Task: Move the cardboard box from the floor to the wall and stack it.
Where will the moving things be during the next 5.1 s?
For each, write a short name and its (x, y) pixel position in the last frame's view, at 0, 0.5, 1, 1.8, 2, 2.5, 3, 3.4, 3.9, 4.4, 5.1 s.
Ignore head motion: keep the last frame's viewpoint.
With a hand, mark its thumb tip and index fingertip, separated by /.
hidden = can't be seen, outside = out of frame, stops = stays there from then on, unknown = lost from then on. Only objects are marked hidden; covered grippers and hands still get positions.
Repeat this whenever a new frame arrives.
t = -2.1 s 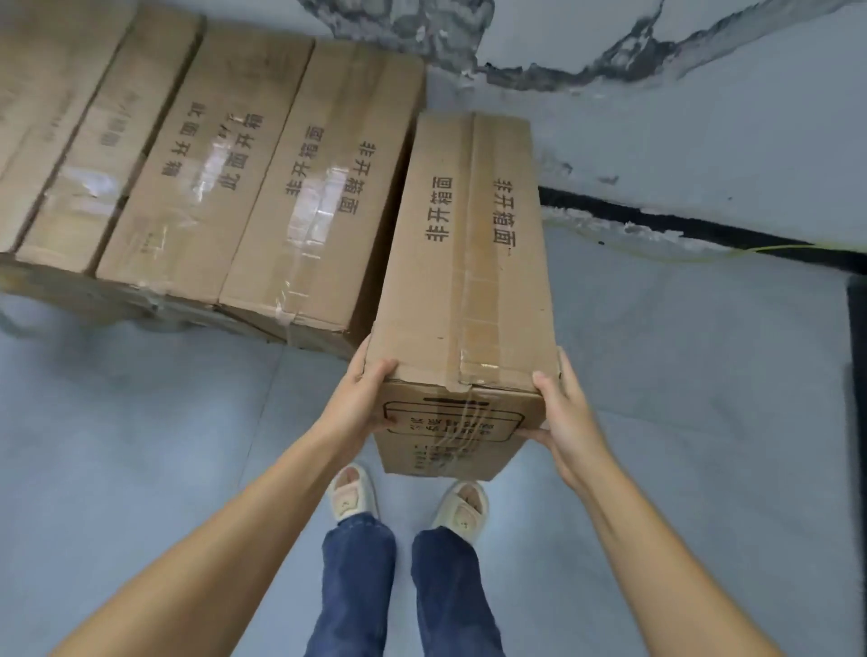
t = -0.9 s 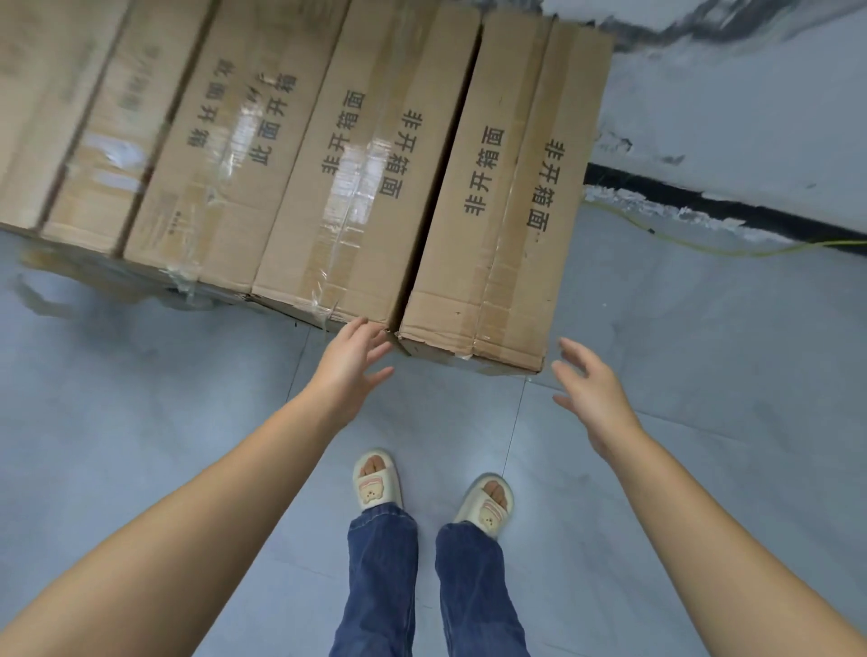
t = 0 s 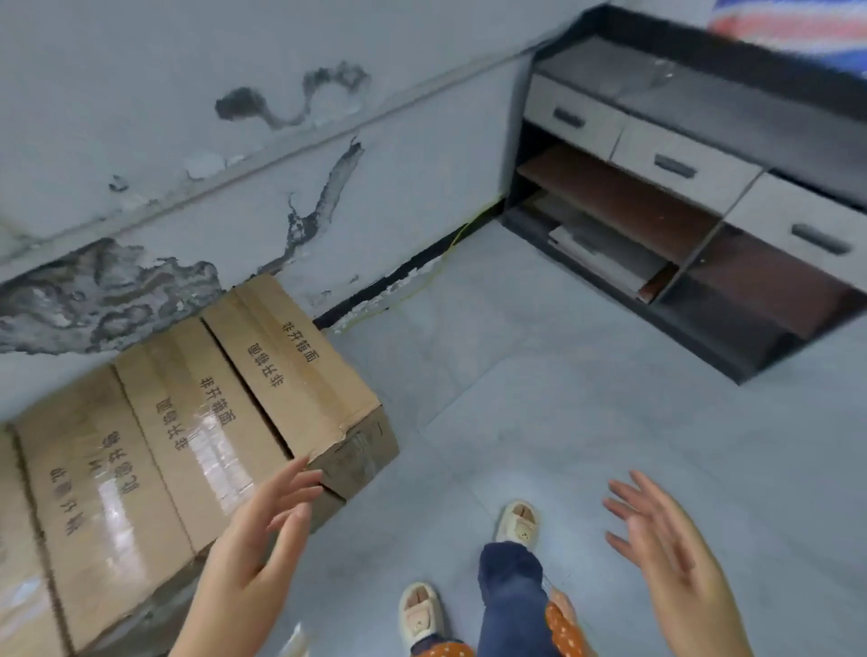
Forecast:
left hand: (304, 514)/(318, 458) outside/(697, 643) outside unknown
right hand: (634, 530)/(626, 477) outside unknown

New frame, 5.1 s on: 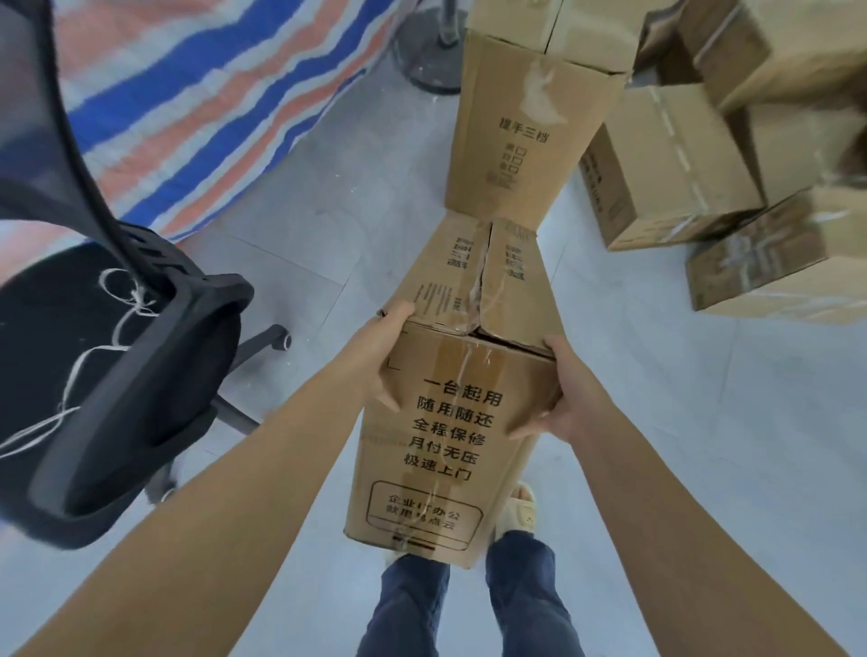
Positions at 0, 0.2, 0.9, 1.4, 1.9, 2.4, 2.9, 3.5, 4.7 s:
narrow cardboard box with split top seam: (463, 366) (477, 383) (559, 635) outside hidden hidden hidden hidden hidden
left hand: (418, 308)/(414, 324) (435, 349)/(426, 358) outside unknown
right hand: (530, 341)/(534, 362) (552, 372)/(552, 388) (682, 633)/(663, 615) outside unknown

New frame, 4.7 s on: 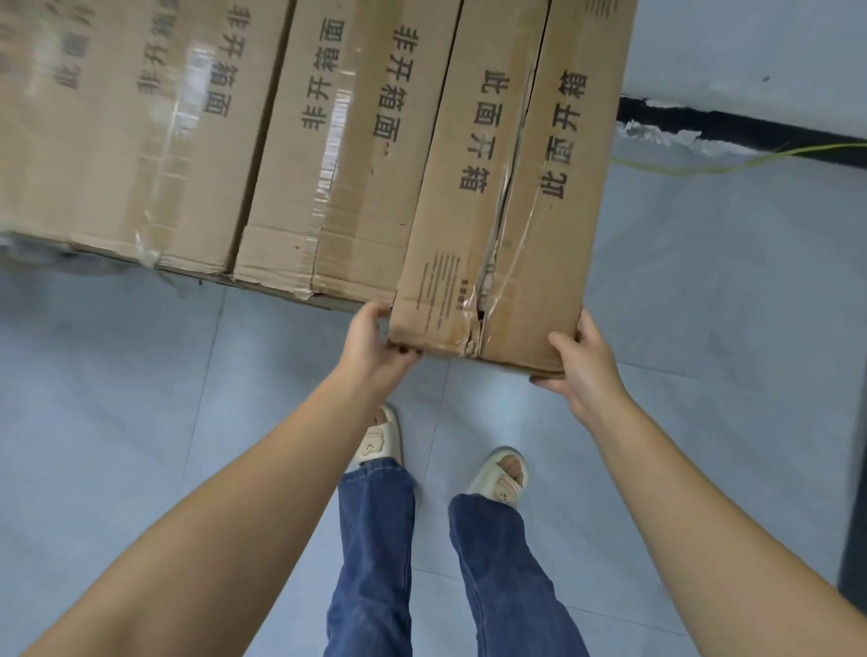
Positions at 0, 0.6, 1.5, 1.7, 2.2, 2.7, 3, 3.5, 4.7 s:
narrow cardboard box with split top seam: (515, 183) (530, 161) (530, 161) (530, 161) (530, 161) hidden hidden hidden hidden
left hand: (397, 312)/(407, 312) (373, 342)/(380, 332) unknown
right hand: (554, 338)/(564, 300) (588, 360)/(600, 329) unknown

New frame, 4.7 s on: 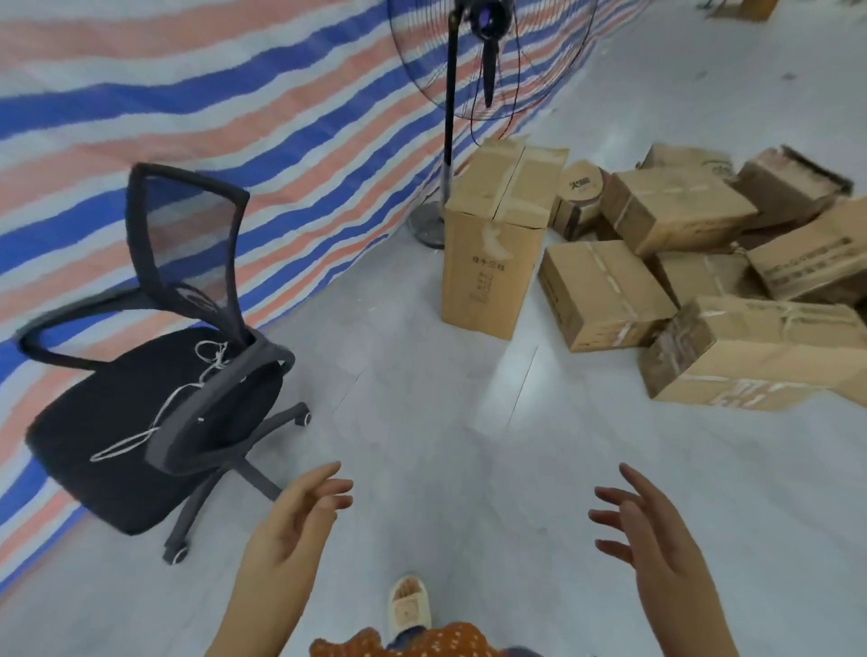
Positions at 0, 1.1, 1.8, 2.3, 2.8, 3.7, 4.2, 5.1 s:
tall wide cardboard box with torn patch: (499, 233) (499, 233) (511, 221) (507, 234) (509, 233) (523, 236) (530, 349) outside
left hand: (324, 503)/(343, 475) (453, 165)/(457, 164) (458, 201)/(456, 203) (473, 137)/(462, 157) (484, 141)/(478, 148) (526, 159)/(514, 177) (609, 314)/(590, 355) outside
right hand: (623, 506)/(613, 471) (581, 176)/(578, 176) (544, 220)/(547, 227) (565, 151)/(567, 167) (564, 157)/(565, 168) (607, 136)/(602, 148) (620, 217)/(609, 226) (749, 501)/(729, 506)

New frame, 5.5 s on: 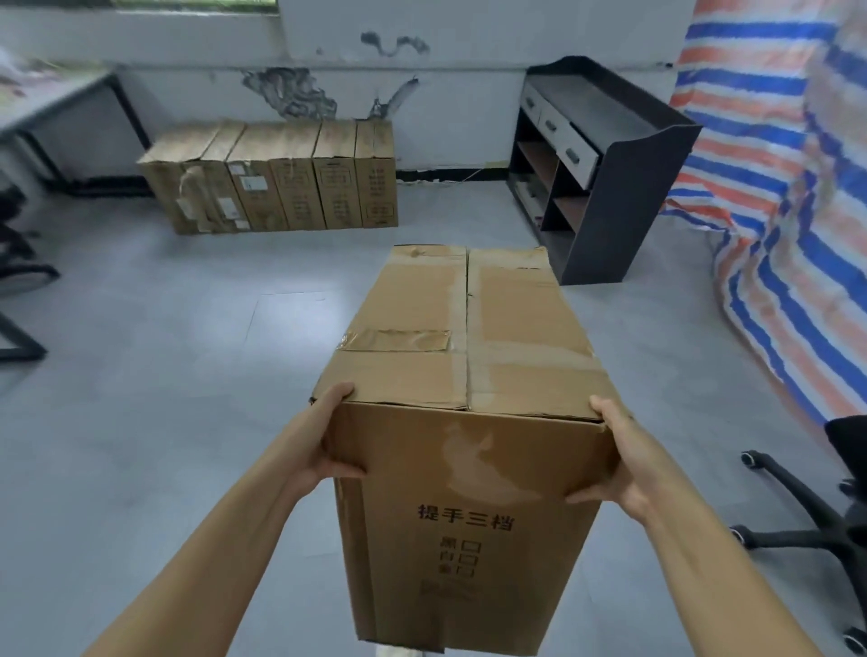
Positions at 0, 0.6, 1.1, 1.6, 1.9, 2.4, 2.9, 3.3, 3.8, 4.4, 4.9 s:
tall wide cardboard box with torn patch: (465, 433) (458, 261) (487, 176) (477, 120) (479, 103) (473, 74) (441, 64) (429, 96) (424, 109) (421, 105) (415, 188)
left hand: (359, 383)/(351, 397) (385, 228)/(380, 238) (430, 157)/(423, 165) (432, 103)/(428, 113) (439, 85)/(435, 94) (439, 66)/(437, 73) (412, 57)/(411, 62) (405, 100)/(402, 103) (403, 127)/(399, 132) (399, 123)/(394, 128) (406, 62)/(406, 66)
right hand: (584, 398)/(579, 407) (541, 242)/(539, 249) (549, 158)/(547, 170) (525, 107)/(525, 117) (520, 89)/(522, 100) (507, 62)/(507, 69) (473, 56)/(473, 60) (459, 107)/(458, 110) (453, 125)/(451, 124) (448, 123)/(449, 124) (454, 64)/(453, 65)

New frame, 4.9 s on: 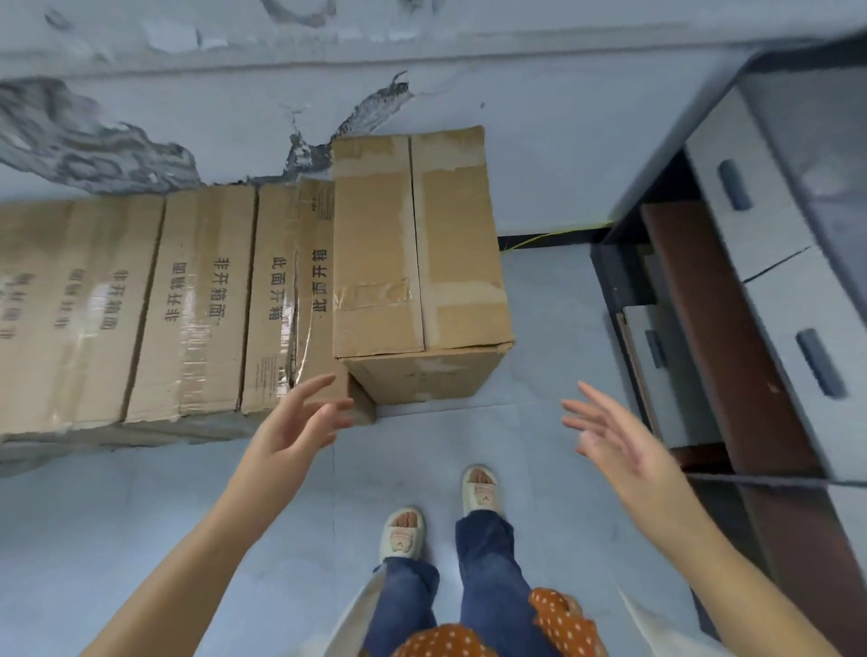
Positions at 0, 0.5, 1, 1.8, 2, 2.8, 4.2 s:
left hand: (328, 407)/(339, 375) (405, 591)/(439, 553) outside unknown
right hand: (581, 445)/(573, 391) outside unknown

